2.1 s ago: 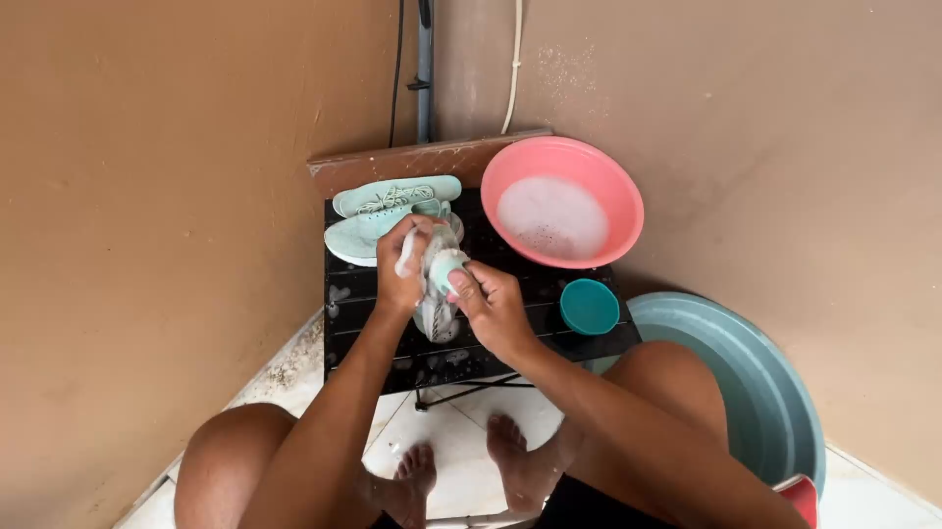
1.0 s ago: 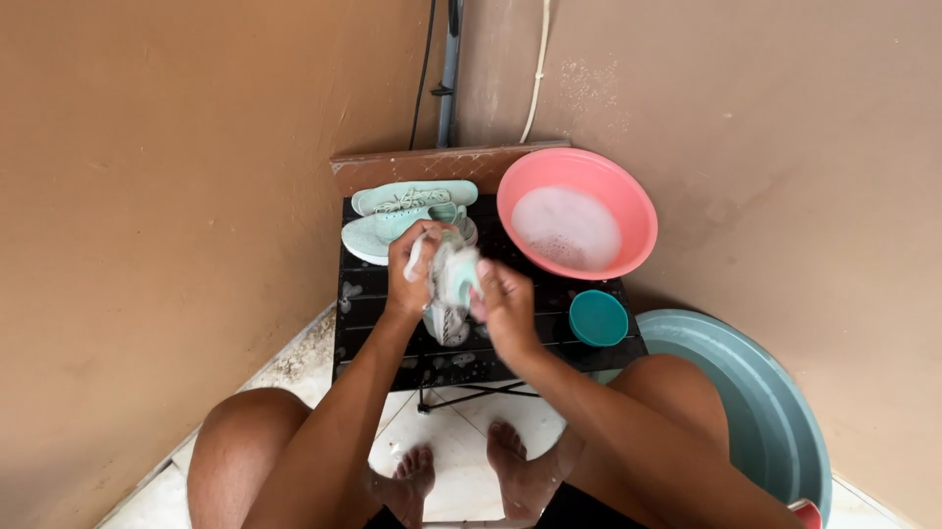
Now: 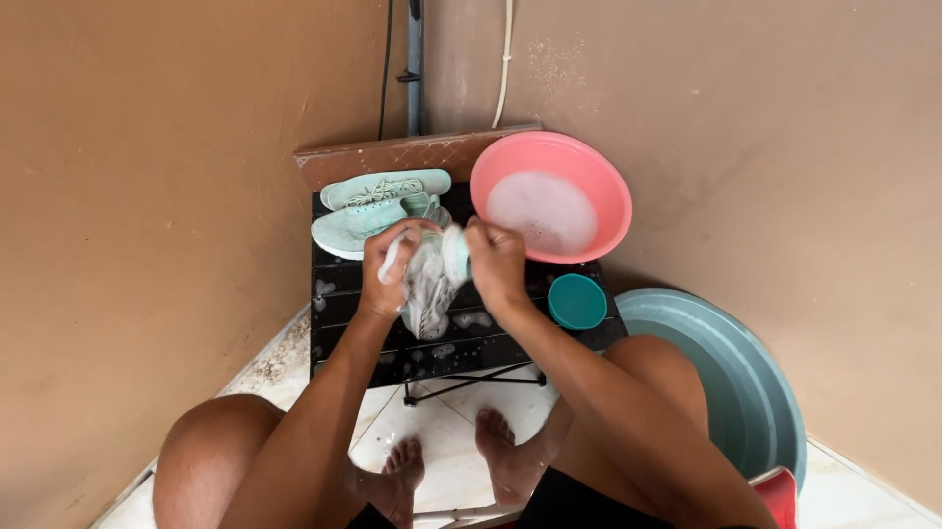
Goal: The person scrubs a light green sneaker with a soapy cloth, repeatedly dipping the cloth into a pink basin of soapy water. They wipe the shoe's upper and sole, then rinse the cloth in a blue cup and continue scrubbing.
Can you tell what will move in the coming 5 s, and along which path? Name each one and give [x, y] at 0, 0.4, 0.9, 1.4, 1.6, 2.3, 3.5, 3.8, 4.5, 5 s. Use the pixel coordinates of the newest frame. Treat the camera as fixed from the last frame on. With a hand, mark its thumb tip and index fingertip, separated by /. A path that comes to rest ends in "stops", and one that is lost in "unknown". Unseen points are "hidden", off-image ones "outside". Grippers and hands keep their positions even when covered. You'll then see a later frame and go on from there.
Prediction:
light green sneaker: [425, 285] [424, 284] [418, 273] [400, 280] [394, 285] [418, 279] stops
mint green scrub brush: [456, 254] [443, 264] [431, 273] [494, 187] [492, 188] [441, 227] [431, 254] [424, 263] [436, 259] [440, 260]
left hand: [419, 233]/[442, 231] [413, 221]/[433, 215] [392, 215]/[415, 209] [378, 223]/[400, 220] [369, 228]/[389, 217] [393, 202]/[429, 208] [400, 215]/[411, 220] [392, 221]/[406, 226] stops
right hand: [470, 224]/[465, 252] [455, 233]/[454, 271] [430, 250]/[443, 286] [475, 198]/[499, 193] [477, 197]/[500, 189] [428, 224]/[436, 231] [407, 254]/[434, 255] [396, 260]/[428, 274] [418, 246]/[437, 273] [430, 241]/[443, 271]

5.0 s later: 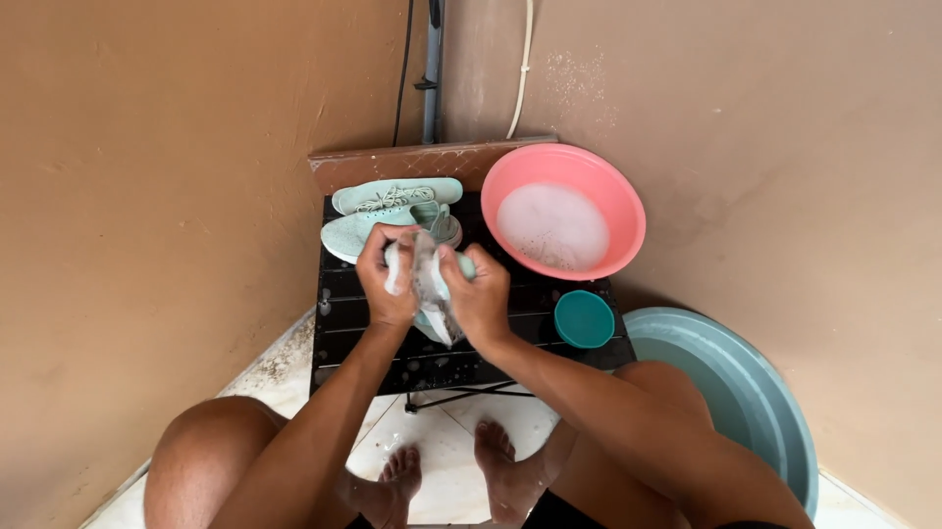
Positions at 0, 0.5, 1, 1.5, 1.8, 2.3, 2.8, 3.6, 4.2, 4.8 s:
mint green scrub brush: [453, 269] [442, 262] [444, 296] [435, 287] [432, 283] [437, 269] [441, 259] [453, 290] [465, 276] [482, 244]
left hand: [406, 235]/[420, 237] [398, 233]/[410, 233] [401, 229]/[415, 230] [390, 231]/[406, 233] [378, 233]/[394, 235] [384, 230]/[415, 230] [413, 231]/[439, 233] [463, 288]/[457, 221] [457, 281]/[460, 227] [462, 283]/[463, 235]
right hand: [445, 250]/[455, 281] [440, 252]/[447, 280] [451, 269]/[455, 303] [433, 265]/[448, 303] [433, 261]/[448, 294] [436, 254]/[451, 284] [435, 247]/[450, 268] [439, 276]/[464, 298] [448, 262]/[458, 287] [474, 228]/[482, 252]

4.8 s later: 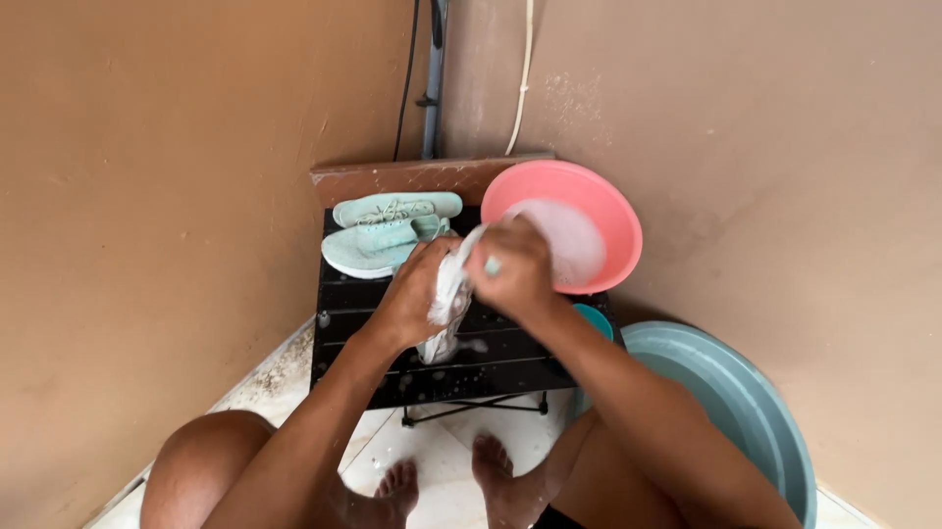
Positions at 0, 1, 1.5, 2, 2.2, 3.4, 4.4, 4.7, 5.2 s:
mint green scrub brush: [484, 257] [458, 299] [473, 266] [477, 268] [459, 299] [453, 298] [466, 278] [465, 268] [451, 305]
left hand: [464, 296]/[465, 248] [458, 303]/[457, 237] [460, 297]/[452, 238] [458, 310]/[454, 244] [455, 303]/[452, 241] [453, 313]/[443, 244] [464, 313]/[454, 245] stops
right hand: [477, 242]/[484, 266] [444, 281]/[458, 309] [466, 243]/[478, 274] [471, 250]/[479, 275] [452, 272]/[468, 302] [439, 278]/[460, 307] [452, 263]/[463, 292] [458, 249]/[467, 274] [442, 289]/[450, 318]

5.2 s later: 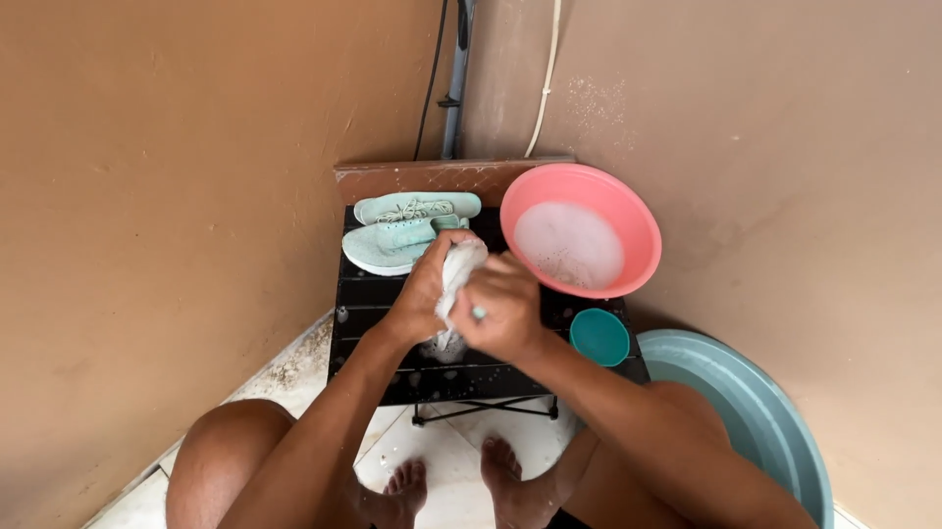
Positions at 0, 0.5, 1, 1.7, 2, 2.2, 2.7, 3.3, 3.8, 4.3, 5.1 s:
mint green scrub brush: [473, 303] [497, 263] [465, 315] [467, 306] [467, 296] [500, 249] [458, 306] [495, 251] [472, 296] [436, 334] [464, 298]
left hand: [483, 305]/[478, 238] [485, 303]/[481, 246] [476, 314]/[472, 242] [477, 317]/[471, 247] [471, 310]/[468, 240] [467, 301]/[470, 245] [474, 316]/[467, 246] [454, 281]/[465, 242] [441, 256]/[459, 244] [433, 255]/[451, 246] [426, 250]/[446, 242]
right hand: [465, 286]/[471, 315] [490, 245]/[502, 271] [449, 293]/[465, 320] [452, 288]/[469, 315] [452, 281]/[463, 304] [490, 233]/[499, 256] [442, 287]/[453, 315] [511, 231]/[511, 248] [497, 268]/[495, 287] [455, 299]/[457, 320] [497, 272]/[488, 295]

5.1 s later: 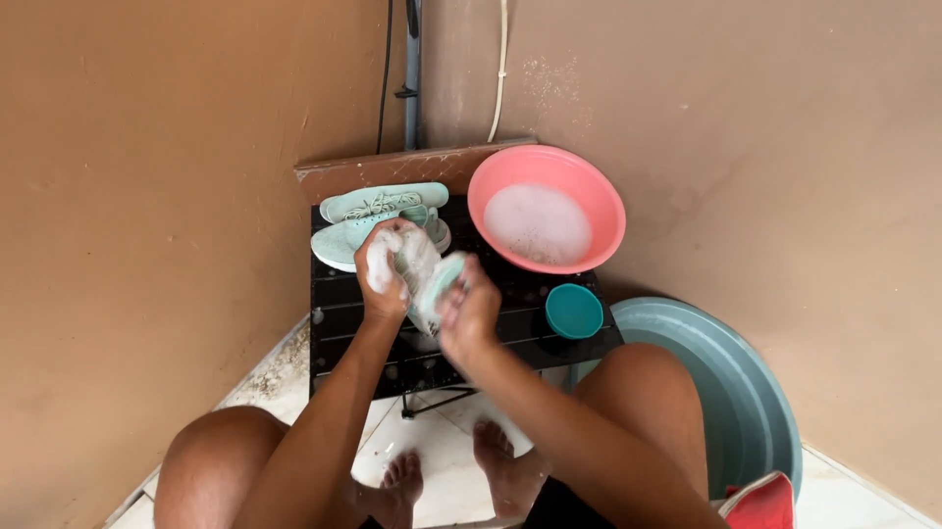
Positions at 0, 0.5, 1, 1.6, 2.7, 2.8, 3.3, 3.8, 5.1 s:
light green sneaker: [418, 276] [416, 281] [417, 281] [416, 286] [409, 282] [417, 285] [420, 264] [441, 289] [424, 288]
mint green scrub brush: [442, 287] [436, 283] [439, 284] [446, 275] [436, 258] [446, 264] [429, 303] [467, 257] [447, 296]
left hand: [398, 242]/[417, 232] [395, 248]/[417, 243] [398, 246]/[420, 235] [396, 246]/[417, 235] [383, 224]/[413, 218] [388, 229]/[415, 223] [406, 239]/[422, 240] [407, 231]/[445, 226] [409, 235]/[426, 252]
right hand: [471, 258]/[465, 281] [463, 258]/[458, 276] [471, 257]/[462, 279] [471, 252]/[466, 267] [426, 270]/[449, 281] [433, 273]/[456, 285] [417, 290]/[437, 314] [464, 243]/[473, 270] [436, 281]/[451, 308]

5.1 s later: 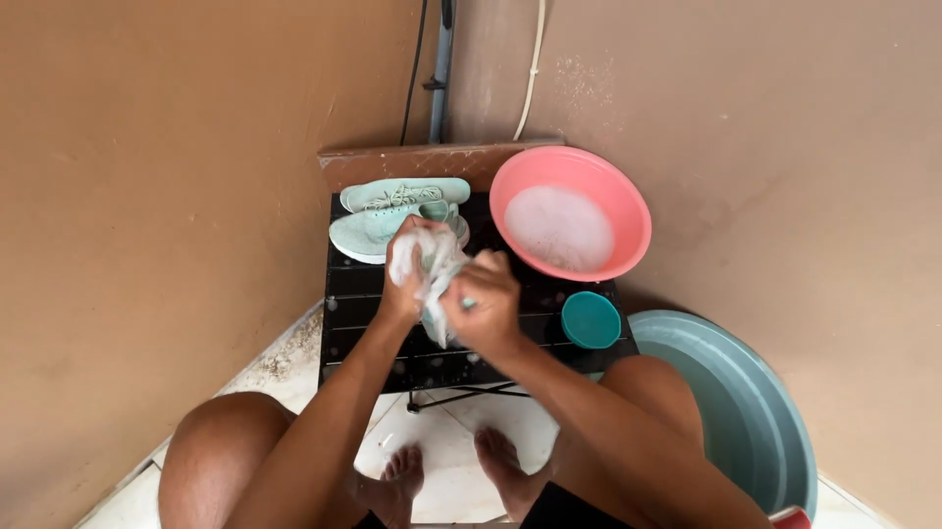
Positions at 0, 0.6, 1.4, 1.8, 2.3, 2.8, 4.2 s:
light green sneaker: [437, 284] [439, 290] [432, 280] [441, 293] [433, 275] [445, 296] [447, 301]
mint green scrub brush: [461, 294] [468, 272] [447, 300] [473, 266] [439, 314] [477, 257] [473, 268]
left hand: [426, 229]/[442, 247] [427, 227]/[440, 247] [418, 232]/[436, 242] [424, 236]/[445, 241] [423, 233]/[450, 239] [440, 240]/[465, 247] [448, 249]/[467, 259]
right hand: [451, 278]/[464, 307] [465, 256]/[473, 282] [439, 287]/[455, 316] [470, 250]/[476, 275] [431, 296]/[451, 327] [475, 242]/[484, 272] [468, 256]/[484, 287]

